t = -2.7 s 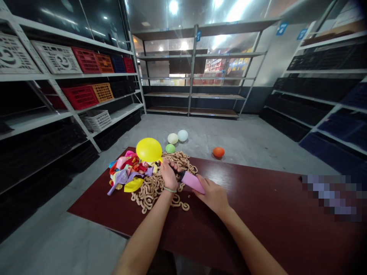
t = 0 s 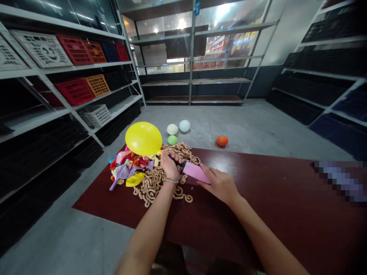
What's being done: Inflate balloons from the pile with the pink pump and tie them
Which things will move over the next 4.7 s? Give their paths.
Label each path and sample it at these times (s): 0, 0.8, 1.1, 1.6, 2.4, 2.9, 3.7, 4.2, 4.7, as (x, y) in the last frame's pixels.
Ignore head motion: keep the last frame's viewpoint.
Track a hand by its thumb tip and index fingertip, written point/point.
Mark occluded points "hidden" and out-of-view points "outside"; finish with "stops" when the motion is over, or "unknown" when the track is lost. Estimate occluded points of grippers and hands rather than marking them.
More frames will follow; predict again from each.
yellow balloon: (143, 138) (137, 143) (124, 151) (127, 151) (122, 155) (142, 131) (150, 131) (133, 150) (123, 154)
pink hand pump: (194, 171) (202, 166) (205, 169) (211, 165) (213, 166) (203, 169) (207, 168) (194, 168) (207, 165)
left hand: (165, 149)/(169, 155) (163, 150)/(169, 155) (153, 149)/(159, 155) (152, 148)/(157, 154) (154, 150)/(159, 155) (164, 150)/(171, 156) (164, 149)/(170, 154) (164, 149)/(169, 155) (159, 151)/(164, 155)
right hand: (200, 179)/(202, 164) (213, 171)/(211, 160) (214, 173)/(213, 163) (223, 168)/(220, 159) (223, 169)/(221, 161) (213, 174)/(211, 164) (218, 172)/(215, 162) (205, 176)/(201, 164) (219, 170)/(216, 159)

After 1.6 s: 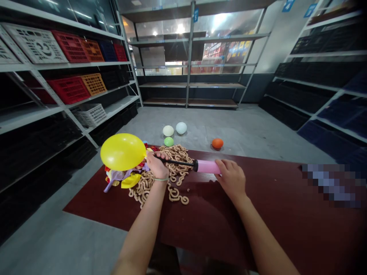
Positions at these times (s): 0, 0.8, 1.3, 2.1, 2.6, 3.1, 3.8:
yellow balloon: (123, 152) (118, 156) (140, 132) (147, 132) (130, 150) (119, 154) (111, 164)
pink hand pump: (207, 167) (208, 168) (199, 171) (203, 169) (190, 170) (203, 167) (205, 166)
left hand: (149, 149)/(155, 155) (152, 151)/(156, 156) (161, 151)/(168, 157) (161, 150)/(167, 155) (162, 151)/(166, 156) (156, 152)/(161, 156) (152, 150)/(158, 155)
right hand: (218, 170)/(216, 161) (219, 171)/(216, 163) (209, 176)/(207, 166) (214, 173)/(210, 164) (201, 177)/(197, 166) (214, 172)/(212, 161) (215, 172)/(212, 161)

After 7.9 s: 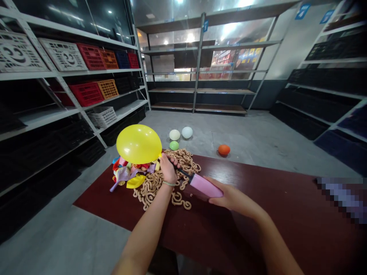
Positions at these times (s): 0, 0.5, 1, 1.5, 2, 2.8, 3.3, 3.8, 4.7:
yellow balloon: (139, 144) (137, 144) (136, 148) (101, 138) (122, 132) (224, 149) (210, 137) (160, 132) (188, 129)
pink hand pump: (203, 185) (195, 184) (197, 182) (187, 179) (179, 189) (185, 190) stops
left hand: (164, 152)/(168, 157) (168, 154)/(172, 160) (168, 154)/(173, 160) (137, 140)/(144, 147) (151, 155)/(149, 164) (197, 174)/(192, 186) (182, 170)/(183, 174) (160, 162)/(161, 164) (173, 162)/(174, 164)
right hand: (211, 200)/(202, 177) (203, 199)/(196, 179) (201, 195)/(197, 174) (190, 191)/(189, 172) (185, 195)/(181, 177) (204, 171)/(194, 163) (196, 168)/(179, 160) (193, 166)/(192, 161) (215, 158)/(208, 159)

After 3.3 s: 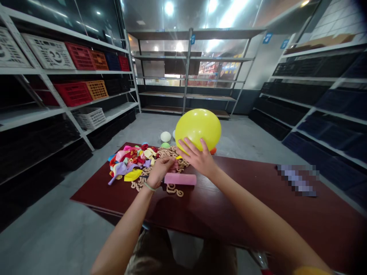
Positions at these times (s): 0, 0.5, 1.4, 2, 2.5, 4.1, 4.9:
yellow balloon: (198, 131) (157, 129) (181, 126) (218, 152) (219, 165) (211, 124) (205, 159)
beige string piece: hidden hidden (202, 158) (190, 126) (191, 143) (194, 152) (206, 144)
left hand: (177, 158)/(177, 162) (157, 154)/(157, 157) (168, 154)/(169, 155) (193, 157)/(193, 160) (191, 149)/(191, 150) (187, 147)/(187, 152) (200, 150)/(201, 153)
right hand: (188, 157)/(174, 150) (185, 158)/(184, 154) (202, 147)/(197, 149) (193, 105)/(193, 105) (196, 137)/(194, 138) (199, 154)/(197, 156) (213, 134)/(212, 137)

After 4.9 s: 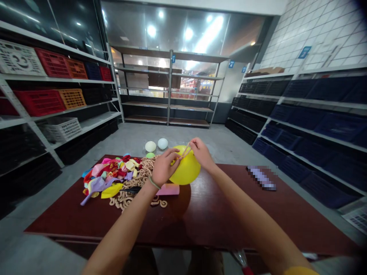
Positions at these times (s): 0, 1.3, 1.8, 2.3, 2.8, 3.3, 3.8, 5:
yellow balloon: (185, 166) (184, 175) (182, 168) (180, 159) (192, 175) (191, 174) (190, 171) (183, 169)
beige string piece: (185, 152) (179, 155) (178, 142) (178, 152) (182, 158) (185, 162) (182, 161) (178, 161)
left hand: (180, 158)/(181, 160) (179, 158)/(175, 160) (177, 149)/(171, 151) (176, 153)/(172, 153) (181, 161)/(180, 162) (183, 162)/(181, 165) (185, 166)/(184, 168) (178, 164)/(175, 164)
right hand: (191, 143)/(190, 145) (182, 144)/(178, 146) (185, 136)/(181, 138) (181, 145)/(181, 146) (188, 153)/(187, 151) (194, 159)/(185, 155) (180, 154)/(178, 157) (184, 160)/(182, 162)

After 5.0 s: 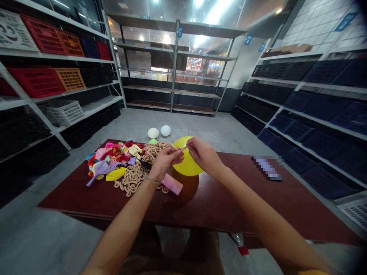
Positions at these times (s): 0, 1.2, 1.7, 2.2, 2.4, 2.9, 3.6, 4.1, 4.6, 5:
yellow balloon: (188, 157) (181, 141) (173, 134) (175, 144) (175, 144) (170, 145) (171, 144) (173, 140) (173, 122) (190, 94)
beige string piece: (183, 148) (170, 146) (166, 148) (168, 149) (168, 150) (168, 147) (172, 146) (172, 144) (168, 147) (184, 119)
left hand: (183, 151)/(180, 152) (179, 152)/(172, 151) (171, 147)/(171, 146) (173, 150)/(172, 148) (173, 150)/(172, 148) (171, 146)/(170, 145) (168, 143)/(167, 142) (169, 142)/(168, 141) (175, 146)/(167, 135) (176, 141)/(171, 130)
right hand: (191, 148)/(188, 149) (181, 149)/(180, 151) (176, 151)/(175, 153) (172, 150)/(172, 151) (173, 150)/(174, 152) (176, 145)/(177, 149) (184, 145)/(183, 149) (184, 141)/(180, 139) (184, 139)/(198, 124) (193, 132)/(191, 122)

